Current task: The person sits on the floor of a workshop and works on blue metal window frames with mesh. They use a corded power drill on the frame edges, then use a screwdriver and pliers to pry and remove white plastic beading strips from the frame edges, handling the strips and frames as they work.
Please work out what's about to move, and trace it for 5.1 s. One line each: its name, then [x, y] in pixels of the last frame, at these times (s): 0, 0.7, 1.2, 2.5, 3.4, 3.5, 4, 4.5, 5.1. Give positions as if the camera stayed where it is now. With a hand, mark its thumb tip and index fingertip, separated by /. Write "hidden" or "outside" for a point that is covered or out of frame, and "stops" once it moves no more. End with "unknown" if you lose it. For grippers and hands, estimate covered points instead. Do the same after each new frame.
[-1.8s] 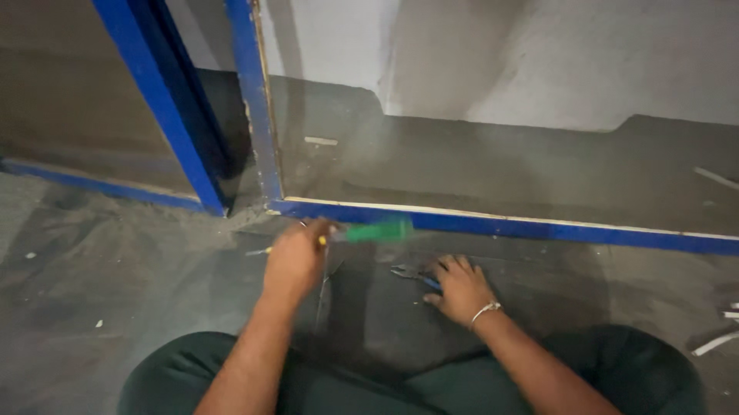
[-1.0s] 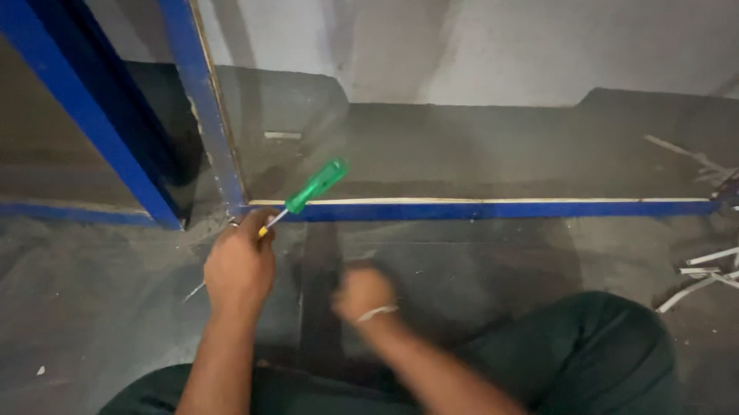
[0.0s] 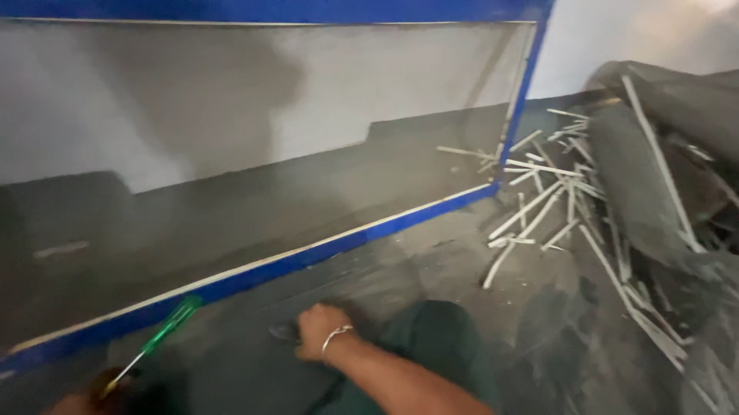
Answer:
green-handled screwdriver with yellow shaft: [118, 379] [156, 344] [136, 260] [216, 205] [226, 197] [228, 199] [226, 199] [235, 224] [267, 362]
blue-handled pliers: [289, 334] [306, 328] [304, 299] [308, 280] [226, 124] [210, 162] [291, 181] [326, 317] [326, 317]
left hand: [126, 375]/[117, 366] [167, 344]/[161, 330] [129, 213]/[128, 250] [248, 201]/[233, 217] [254, 197]/[248, 205] [257, 195]/[249, 203] [255, 193]/[246, 207] [241, 254]/[229, 257] [216, 307]/[187, 279]
right hand: [303, 350]/[313, 331] [307, 338]/[314, 292] [303, 314]/[312, 308] [307, 269]/[299, 271] [276, 180]/[242, 151] [277, 180]/[246, 156] [322, 212]/[319, 197] [196, 150]/[190, 155] [265, 356]/[253, 348]

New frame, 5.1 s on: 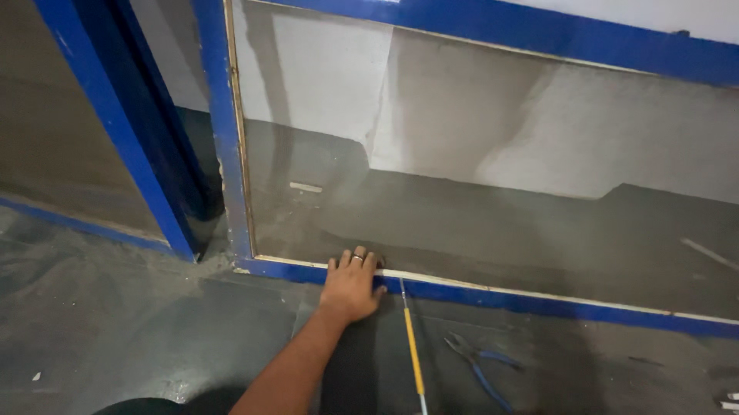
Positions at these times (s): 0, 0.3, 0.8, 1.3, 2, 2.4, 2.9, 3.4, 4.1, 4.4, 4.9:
green-handled screwdriver with yellow shaft: [417, 375] [465, 348] [479, 337] [472, 285] [474, 304] [454, 318] [438, 294] [430, 298] [426, 295] [425, 281] [423, 297]
left hand: [382, 289]/[371, 254] [390, 275]/[377, 256] [387, 275]/[371, 256] [385, 272]/[369, 253] [386, 272]/[372, 252] [386, 274]/[373, 256] [387, 273]/[377, 262] [267, 255]/[230, 241] [270, 257]/[226, 243] stops
right hand: [417, 369]/[409, 353] [483, 375]/[473, 350] [521, 366]/[510, 346] [508, 307]/[533, 304] [527, 330]/[510, 310] [482, 346]/[472, 326] [462, 312]/[452, 295] [460, 319]/[466, 308] [451, 313]/[456, 300] [453, 296]/[456, 288] [452, 311]/[452, 302]

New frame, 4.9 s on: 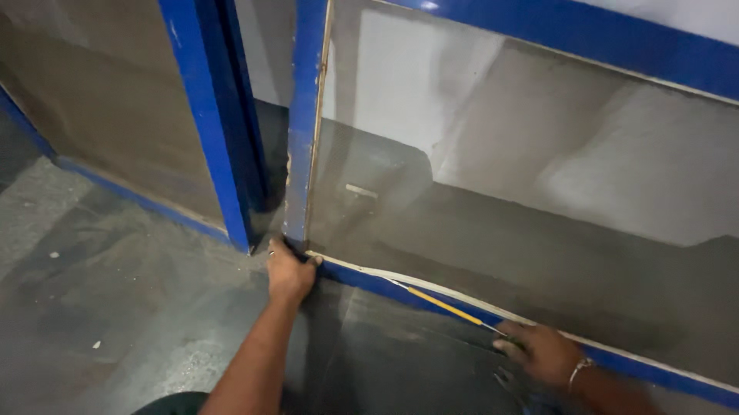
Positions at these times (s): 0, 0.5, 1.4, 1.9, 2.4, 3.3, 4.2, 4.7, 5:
green-handled screwdriver with yellow shaft: [470, 318] [460, 302] [451, 296] [446, 291] [429, 319] [445, 337] [385, 276] [395, 274] [505, 255]
long white beading strip: [479, 303] [479, 303] [479, 303] [479, 303] [479, 303] [479, 303] [465, 296] [476, 298] [490, 312]
left hand: [321, 257]/[281, 238] [318, 257]/[281, 239] [318, 257]/[276, 236] [327, 262]/[290, 243] [325, 259]/[287, 244] [323, 260]/[283, 241] [329, 259]/[287, 239] [336, 262]/[297, 237] [341, 260]/[288, 245]
right hand: [502, 339]/[501, 329] [494, 327]/[491, 312] [477, 318]/[474, 303] [481, 314]/[472, 296] [453, 342]/[454, 336] [467, 363]/[485, 368] [418, 288]/[419, 269] [427, 288]/[429, 268] [494, 295]/[491, 295]

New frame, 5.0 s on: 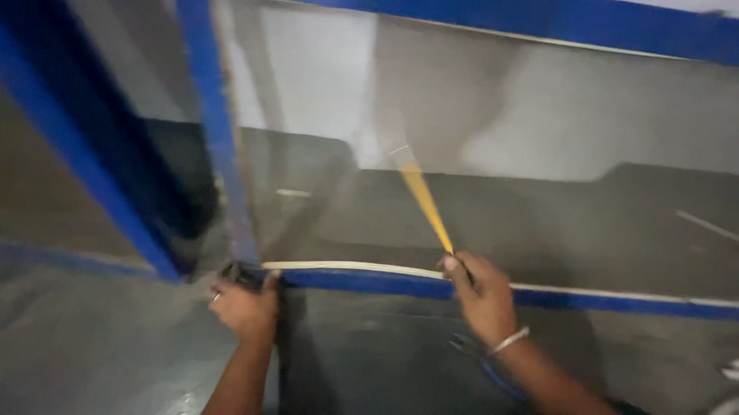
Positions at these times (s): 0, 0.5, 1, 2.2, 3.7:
green-handled screwdriver with yellow shaft: [436, 225] [392, 300] [359, 294] [405, 271] [383, 279]
left hand: [287, 267]/[228, 265] [349, 319]/[342, 301] [323, 303]/[311, 293] [361, 277]/[353, 265] [329, 284]/[335, 263]
right hand: [432, 266]/[432, 266] [482, 296]/[483, 298] [579, 281]/[601, 282] [510, 301]/[534, 291] [498, 285]/[497, 273]

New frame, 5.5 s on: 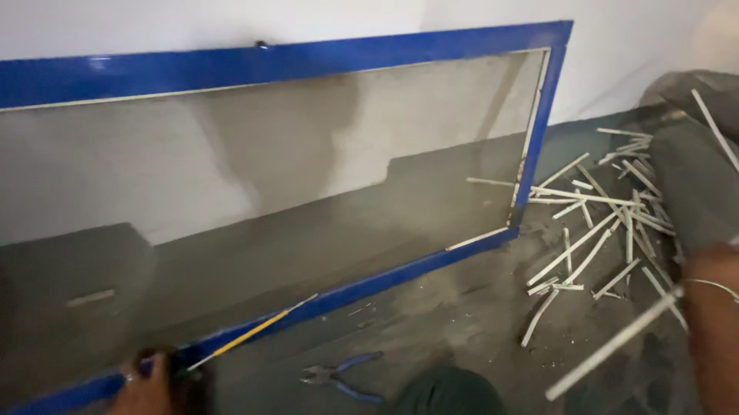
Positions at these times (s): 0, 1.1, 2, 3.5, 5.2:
green-handled screwdriver with yellow shaft: [225, 348] [378, 285] [384, 281] [394, 263] [451, 252]
long white beading strip: [658, 309] [587, 240] [587, 240] [587, 240] hidden
left hand: [193, 366]/[171, 337] [353, 297]/[351, 290] [363, 291]/[360, 286] [375, 270]/[372, 264] [250, 94]/[224, 25]
right hand: [693, 241]/[734, 245] [502, 233]/[522, 220] [505, 234]/[519, 221] [500, 232]/[519, 218] [428, 248]/[436, 256]

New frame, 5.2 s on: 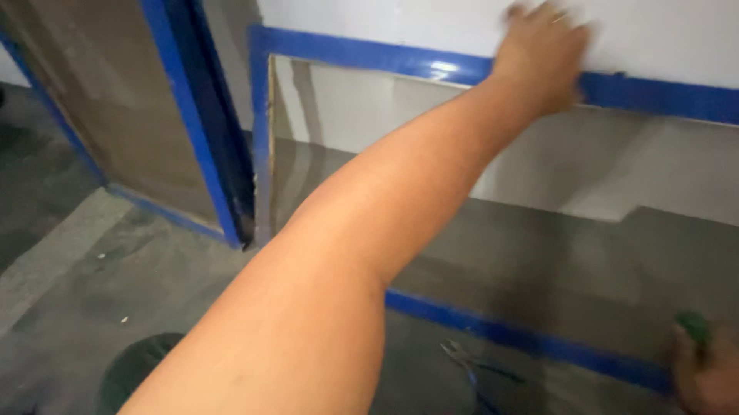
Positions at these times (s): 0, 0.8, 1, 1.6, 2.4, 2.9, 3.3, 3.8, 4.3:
green-handled screwdriver with yellow shaft: [700, 340] [698, 361] [690, 364] [453, 261] [606, 250] [561, 271] [537, 254] [538, 248] [506, 221]
blue window frame with mesh: [514, 207] [571, 235] [542, 249] [341, 173] [355, 161] [389, 158] stops
left hand: [579, 87]/[593, 24] [550, 120]/[575, 62] [533, 152]/[586, 99] [228, 78]/[236, 35] [357, 289]/[362, 265] [313, 277]/[312, 257] [415, 276]/[404, 256] [490, 239]/[486, 216] [554, 182]/[539, 185]
right hand: [666, 317]/[672, 334] [662, 340]/[676, 344] [652, 340]/[666, 336] [426, 256]/[427, 245] [647, 230]/[662, 225] [582, 258]/[588, 248] [547, 230]/[564, 227] [546, 222]/[568, 222] [482, 343]/[516, 304]

